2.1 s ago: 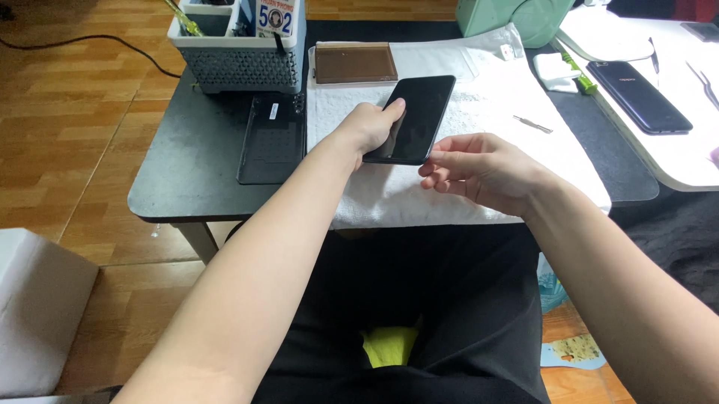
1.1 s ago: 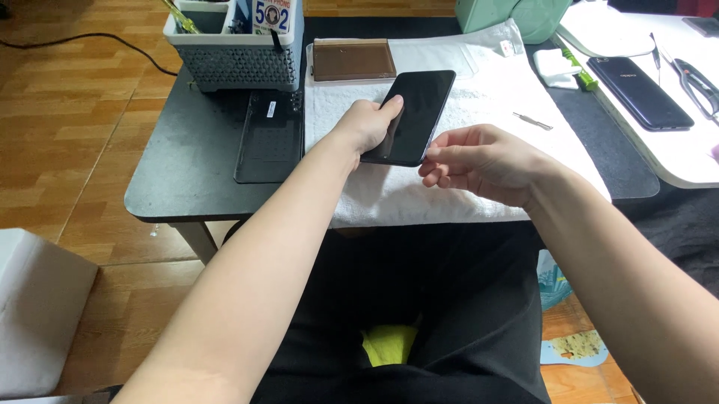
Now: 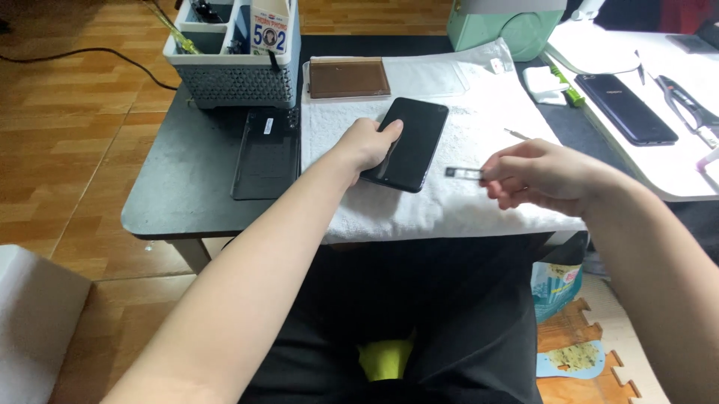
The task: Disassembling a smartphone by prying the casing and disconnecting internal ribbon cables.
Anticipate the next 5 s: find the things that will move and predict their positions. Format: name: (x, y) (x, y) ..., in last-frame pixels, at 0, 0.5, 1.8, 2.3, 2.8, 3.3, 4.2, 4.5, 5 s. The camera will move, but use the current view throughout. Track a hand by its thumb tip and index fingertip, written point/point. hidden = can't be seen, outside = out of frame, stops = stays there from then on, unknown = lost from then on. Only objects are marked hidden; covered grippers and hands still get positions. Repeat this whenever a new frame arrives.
black smartphone with back cover removed: (408, 144) (408, 156) (410, 163) (410, 163) (410, 163) (410, 163) (410, 163) (418, 157) (402, 133)
small black SIM card tray: (464, 173) (465, 82) (409, 72) (393, 69) (385, 64) (386, 65) (392, 70) stops
left hand: (398, 121)/(393, 147) (421, 135)/(412, 133) (431, 101)/(420, 85) (377, 94)/(363, 80) (375, 104)/(365, 92) (380, 98)/(364, 84) (404, 140)/(373, 105) (420, 190)/(390, 134) (402, 95)/(385, 118)
right hand: (485, 175)/(483, 186) (481, 93)/(474, 100) (433, 80)/(423, 79) (412, 84)/(397, 80) (399, 83)/(387, 73) (406, 87)/(396, 44) (449, 99)/(458, 81) (485, 102)/(476, 105) (487, 142)/(475, 103)

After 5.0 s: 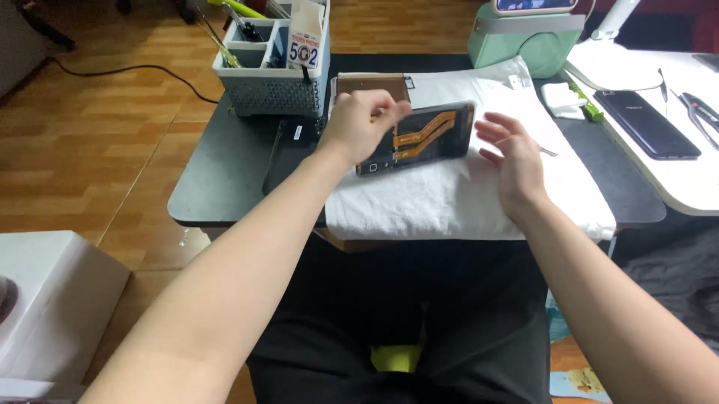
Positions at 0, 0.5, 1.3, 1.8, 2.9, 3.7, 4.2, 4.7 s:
black smartphone with back cover removed: (416, 138) (445, 151) (451, 131) (444, 135) (433, 128) (418, 125) (423, 128) (430, 121)
left hand: (415, 102)/(400, 123) (383, 111)/(392, 118) (391, 165)/(389, 103) (384, 157)/(385, 107) (406, 147)/(360, 109) (409, 135)/(355, 104) (409, 159)/(354, 96) (414, 149)/(361, 99)
right hand: (496, 147)/(485, 112) (499, 130)/(498, 110) (501, 159)/(519, 92) (485, 167)/(502, 98) (467, 145)/(491, 107) (440, 155)/(479, 95) (448, 146)/(482, 109) (435, 141)/(493, 98)

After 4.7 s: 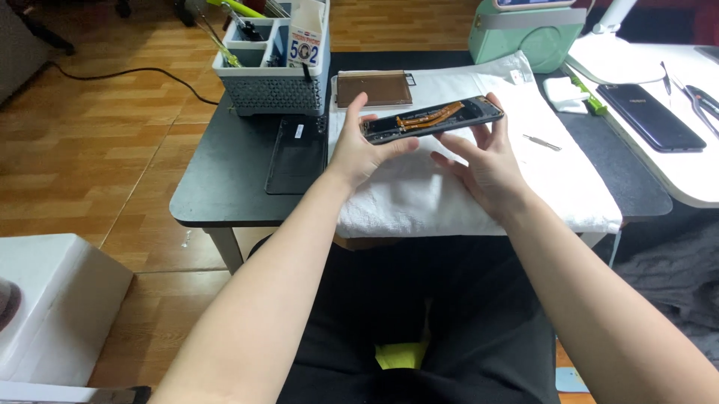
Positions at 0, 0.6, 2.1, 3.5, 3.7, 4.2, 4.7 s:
black smartphone with back cover removed: (433, 119) (443, 119) (443, 117) (452, 124) (453, 122) (448, 114) (448, 122)
left hand: (416, 148)/(362, 97) (437, 125)/(359, 97) (433, 124)/(369, 103) (425, 129)/(390, 114) (429, 128)/(389, 112) (420, 116)/(381, 108) (436, 127)/(382, 108)
right hand: (438, 139)/(496, 95) (449, 125)/(505, 104) (452, 117)/(502, 102) (480, 123)/(501, 115) (480, 123)/(501, 115) (460, 118)/(497, 106) (462, 114)/(496, 108)

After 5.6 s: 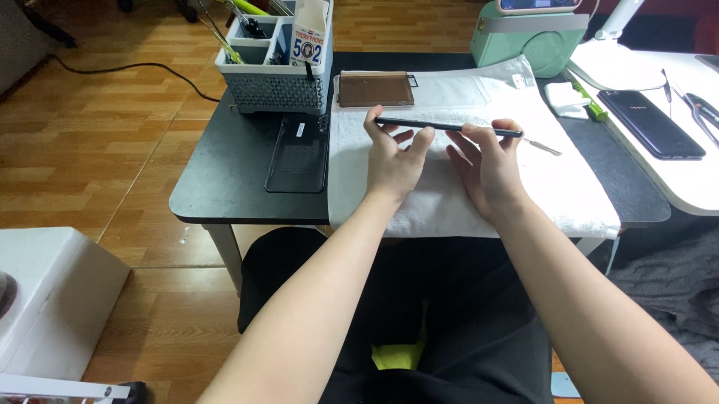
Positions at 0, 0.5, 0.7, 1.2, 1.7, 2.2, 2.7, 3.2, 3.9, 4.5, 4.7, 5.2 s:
black smartphone with back cover removed: (448, 127) (454, 128) (455, 127) stops
left hand: (435, 127)/(379, 112) (416, 128)/(384, 111) (414, 124)/(384, 110) (409, 118)/(382, 102) (405, 118)/(396, 107) (401, 118)/(398, 105) (412, 112)/(409, 95) (405, 120)/(410, 100) (408, 115)/(416, 98) (408, 114)/(419, 102) stops
right hand: (464, 122)/(497, 114) (471, 127)/(500, 118) (472, 126)/(500, 119) (475, 130)/(496, 129) (478, 130)/(496, 133) (488, 132)/(502, 126) (502, 136)/(511, 128) stops

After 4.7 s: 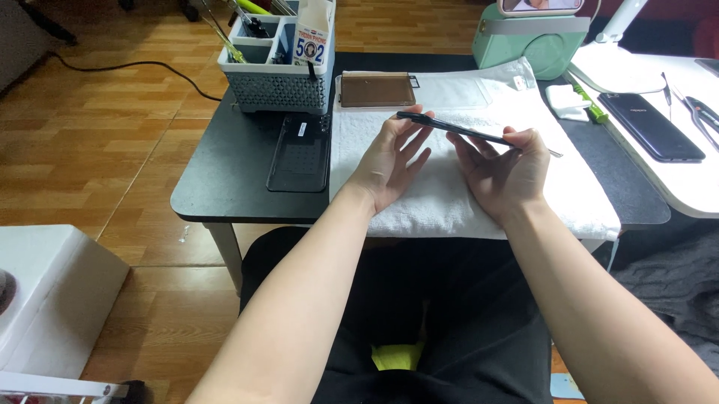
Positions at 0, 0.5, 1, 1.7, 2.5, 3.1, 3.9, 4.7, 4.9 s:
black smartphone with back cover removed: (463, 130) (463, 131) (460, 126) (454, 111) (450, 116) (451, 117) (456, 114) stops
left hand: (409, 115)/(420, 105) (409, 115)/(420, 106) (402, 112)/(413, 107) (415, 110)/(388, 116) (413, 124)/(393, 116) (415, 122)/(396, 116) (403, 129)/(392, 114) stops
right hand: (506, 133)/(510, 129) (507, 134)/(509, 130) (501, 129)/(501, 127) (428, 110)/(514, 109) (418, 123)/(508, 117) (422, 123)/(508, 119) (438, 121)/(515, 100) (443, 117)/(508, 98) (450, 115)/(509, 95)

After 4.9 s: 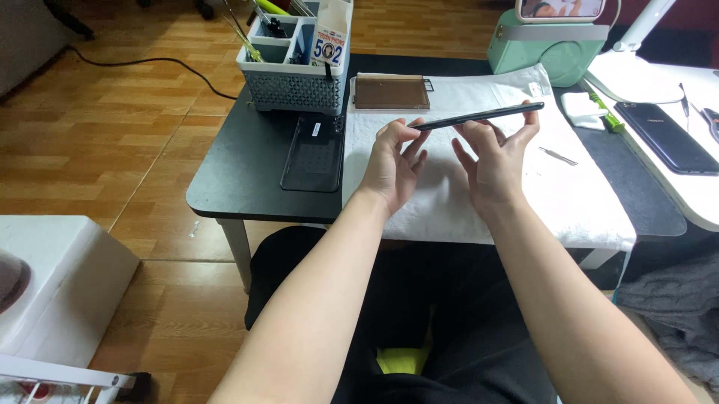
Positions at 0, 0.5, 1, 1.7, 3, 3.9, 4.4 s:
black smartphone with back cover removed: (472, 117) (471, 120) (469, 123) (469, 125) (472, 122) (448, 122) (444, 119)
left hand: (419, 133)/(404, 120) (417, 136)/(402, 117) (412, 139)/(399, 119) (407, 136)/(397, 117) (412, 132)/(402, 120) (406, 128)/(400, 124) (402, 125)/(397, 132)
right hand: (467, 120)/(526, 101) (479, 128)/(521, 105) (504, 125)/(525, 112) (530, 130)/(523, 117) (535, 120)/(521, 110) (517, 128)/(496, 125) (516, 119)/(493, 117)

